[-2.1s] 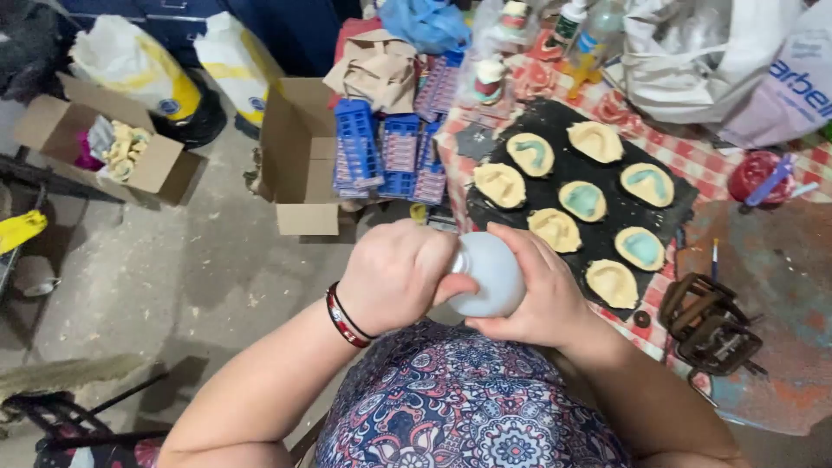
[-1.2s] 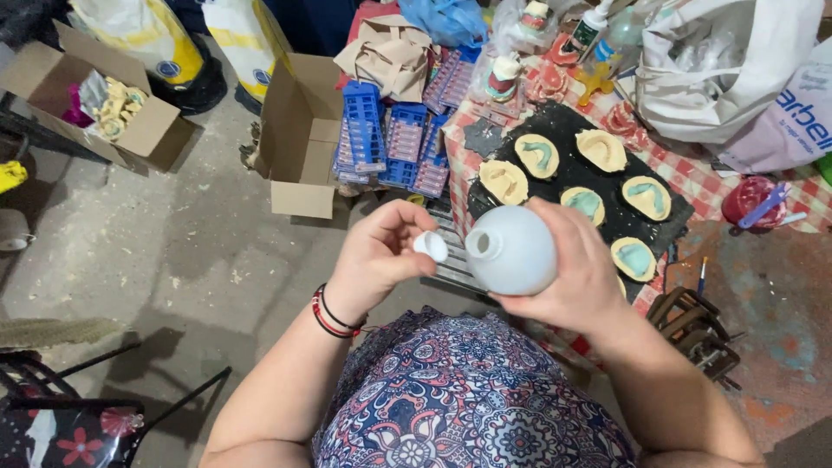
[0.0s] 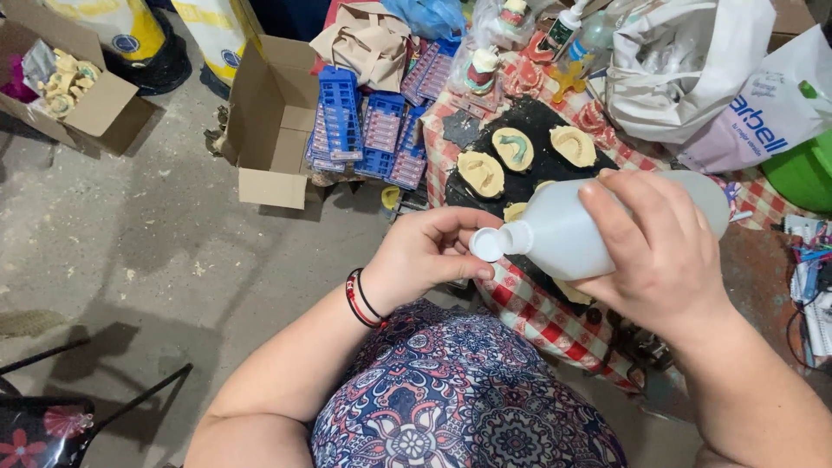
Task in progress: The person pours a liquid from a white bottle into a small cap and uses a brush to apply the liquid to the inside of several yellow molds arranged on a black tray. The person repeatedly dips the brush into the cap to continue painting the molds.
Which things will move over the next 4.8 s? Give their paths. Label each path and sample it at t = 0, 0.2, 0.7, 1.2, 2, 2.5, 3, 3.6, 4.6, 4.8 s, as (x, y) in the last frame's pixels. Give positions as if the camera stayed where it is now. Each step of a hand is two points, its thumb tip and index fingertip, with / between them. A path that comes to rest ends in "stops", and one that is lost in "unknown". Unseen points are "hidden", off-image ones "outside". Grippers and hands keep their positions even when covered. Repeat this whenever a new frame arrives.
translucent white plastic bottle: (608, 225) (614, 224) (621, 225) (611, 235) (679, 180) (678, 167) (658, 182) hidden hidden hidden
small white bottle cap: (487, 244) (491, 242) (498, 242) (514, 239) (510, 282) (488, 299) (509, 297) (506, 322) (577, 329) (570, 323)
blue-handled paintbrush: (664, 272) (664, 272) (664, 272) (664, 272) (664, 272) (664, 272) (662, 272) (740, 370) (663, 341) (657, 310)
left hand: (491, 275)/(498, 229) (495, 271)/(503, 228) (500, 269)/(509, 225) (515, 268)/(526, 224) (514, 301)/(513, 267) (493, 316)/(488, 284) (512, 313)/(508, 284) (505, 337)/(510, 305) (584, 344)/(580, 317) (575, 336)/(573, 310)
right hand: (557, 259)/(591, 189) (559, 258)/(593, 188) (564, 270)/(602, 187) (568, 274)/(614, 190) (670, 184)/(735, 157) (677, 175)/(737, 157) (647, 277)/(658, 289) (712, 353)/(711, 341) (625, 338)/(619, 330) (618, 315)/(610, 309)

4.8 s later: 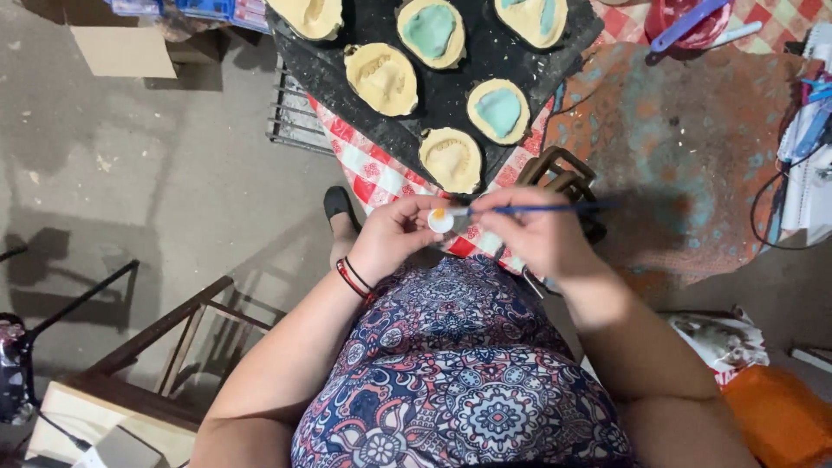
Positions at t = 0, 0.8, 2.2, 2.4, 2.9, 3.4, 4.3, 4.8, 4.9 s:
small white bottle cap: (441, 220) (428, 242) (437, 248) (439, 248) (442, 247) (443, 242) (450, 231) (449, 212) (450, 212)
blue-handled paintbrush: (520, 209) (509, 118) (475, 175) (483, 174) (505, 194) (525, 170) (545, 134) (510, 223) (520, 227)
left hand: (445, 236)/(446, 202) (432, 257)/(435, 222) (440, 264)/(445, 232) (441, 263)/(447, 231) (443, 262)/(450, 231) (445, 258)/(451, 226) (453, 248)/(459, 216) (451, 231)/(455, 197) (452, 231)/(456, 198)
right hand: (483, 213)/(473, 206) (486, 126)/(476, 122) (450, 168)/(439, 165) (457, 172)/(449, 173) (482, 191)/(475, 196) (498, 174)/(491, 186) (515, 126)/(502, 133) (481, 218)/(473, 216) (483, 215)/(473, 213)

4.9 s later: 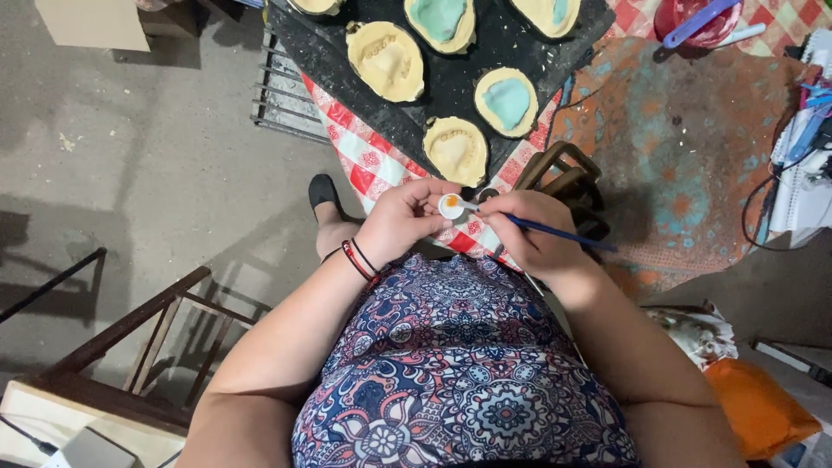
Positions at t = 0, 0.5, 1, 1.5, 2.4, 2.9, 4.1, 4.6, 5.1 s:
small white bottle cap: (451, 205) (444, 212) (442, 217) (438, 216) (451, 197) (443, 209) (447, 216) stops
blue-handled paintbrush: (530, 224) (499, 142) (467, 123) (458, 114) (524, 212) (504, 190) (495, 179) (500, 165) (496, 162)
right hand: (489, 210)/(478, 207) (474, 149)/(482, 158) (461, 133)/(469, 147) (458, 122)/(476, 129) (483, 207)/(478, 206) (478, 169)/(479, 163) (468, 159)/(460, 158) (474, 148)/(463, 149) (469, 150)/(455, 151)

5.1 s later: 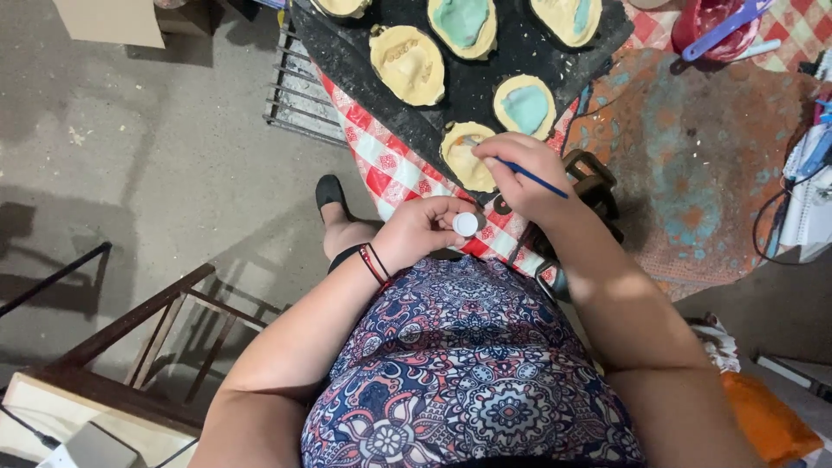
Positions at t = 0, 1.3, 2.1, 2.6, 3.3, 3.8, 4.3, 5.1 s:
small white bottle cap: (464, 224) (467, 227) (458, 198) (459, 200) (456, 208) stops
blue-handled paintbrush: (516, 168) (513, 137) (531, 220) (540, 208) (508, 122) (521, 140) (535, 177) (507, 122)
left hand: (463, 241)/(474, 210) (466, 244)/(476, 213) (459, 217)/(463, 182) (458, 216)/(461, 183) (455, 225)/(460, 192) stops
right hand: (490, 155)/(475, 155) (481, 142)/(470, 138) (504, 205)/(489, 205) (509, 199)/(499, 209) (485, 129)/(486, 129) (491, 143)/(489, 150) (510, 163)/(501, 166) (488, 129)/(499, 135)

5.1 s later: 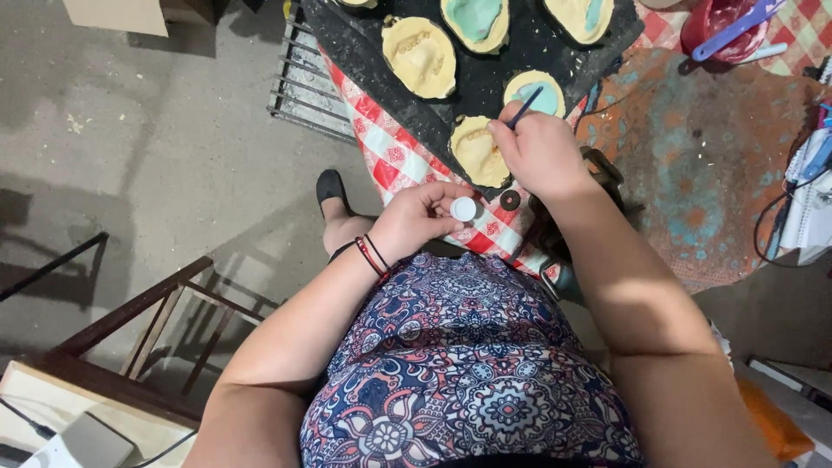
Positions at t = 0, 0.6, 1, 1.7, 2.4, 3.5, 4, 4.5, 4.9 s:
small white bottle cap: (463, 209) (463, 206) (460, 197) (460, 203) (444, 184) (434, 179) stops
blue-handled paintbrush: (516, 118) (522, 134) (532, 199) (518, 140) (594, 124) (551, 139) (548, 143) (548, 146) (541, 137)
left hand: (462, 227)/(468, 194) (461, 224)/(467, 191) (460, 216)/(464, 182) (458, 221)/(464, 188) (446, 200)/(445, 170) (440, 197)/(445, 161) (441, 203)/(447, 168) (441, 205)/(446, 172) (442, 206)/(446, 175)
right hand: (496, 125)/(507, 131) (502, 136)/(508, 140) (483, 193)/(483, 200) (494, 146)/(497, 153) (556, 109)/(540, 103) (530, 142)/(518, 152) (529, 145)/(515, 155) (533, 147)/(516, 159) (527, 144)/(510, 156)

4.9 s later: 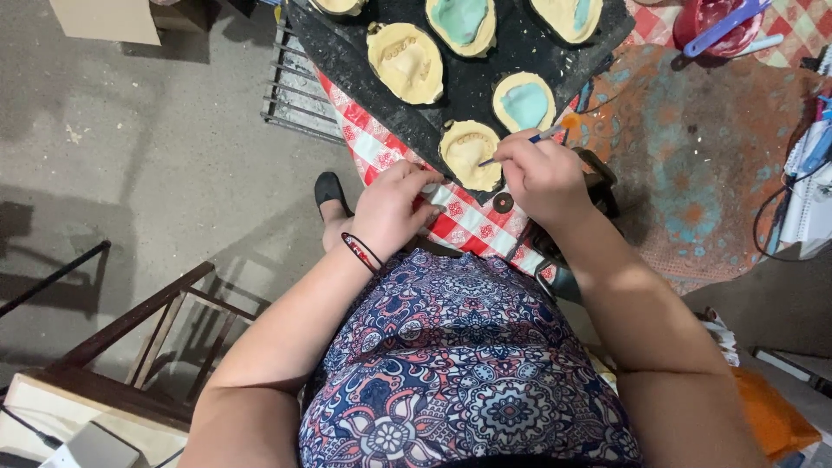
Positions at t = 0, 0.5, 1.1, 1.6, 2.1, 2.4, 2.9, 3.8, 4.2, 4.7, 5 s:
blue-handled paintbrush: (532, 140) (528, 145) (533, 157) (529, 162) (536, 172) (538, 173) (545, 150) (530, 148) (534, 149) (550, 153) (549, 155)
left hand: (435, 211)/(438, 179) (440, 212)/(443, 182) (441, 212)/(444, 181) (472, 195)/(474, 167) (478, 197)/(481, 164) (479, 202)/(486, 158) (478, 235)/(475, 214) (477, 238)/(473, 213) (477, 229)/(476, 204) (498, 235)/(490, 212) (494, 229)/(486, 201)
right hand: (517, 147)/(500, 159) (518, 155)/(503, 165) (521, 161)/(502, 170) (512, 165)/(498, 171) (509, 173)/(502, 174) (513, 173)/(503, 176) (526, 155)/(512, 168) (518, 155)/(509, 176) (526, 155)/(514, 181) (533, 155)/(521, 179) (532, 159)/(520, 179)

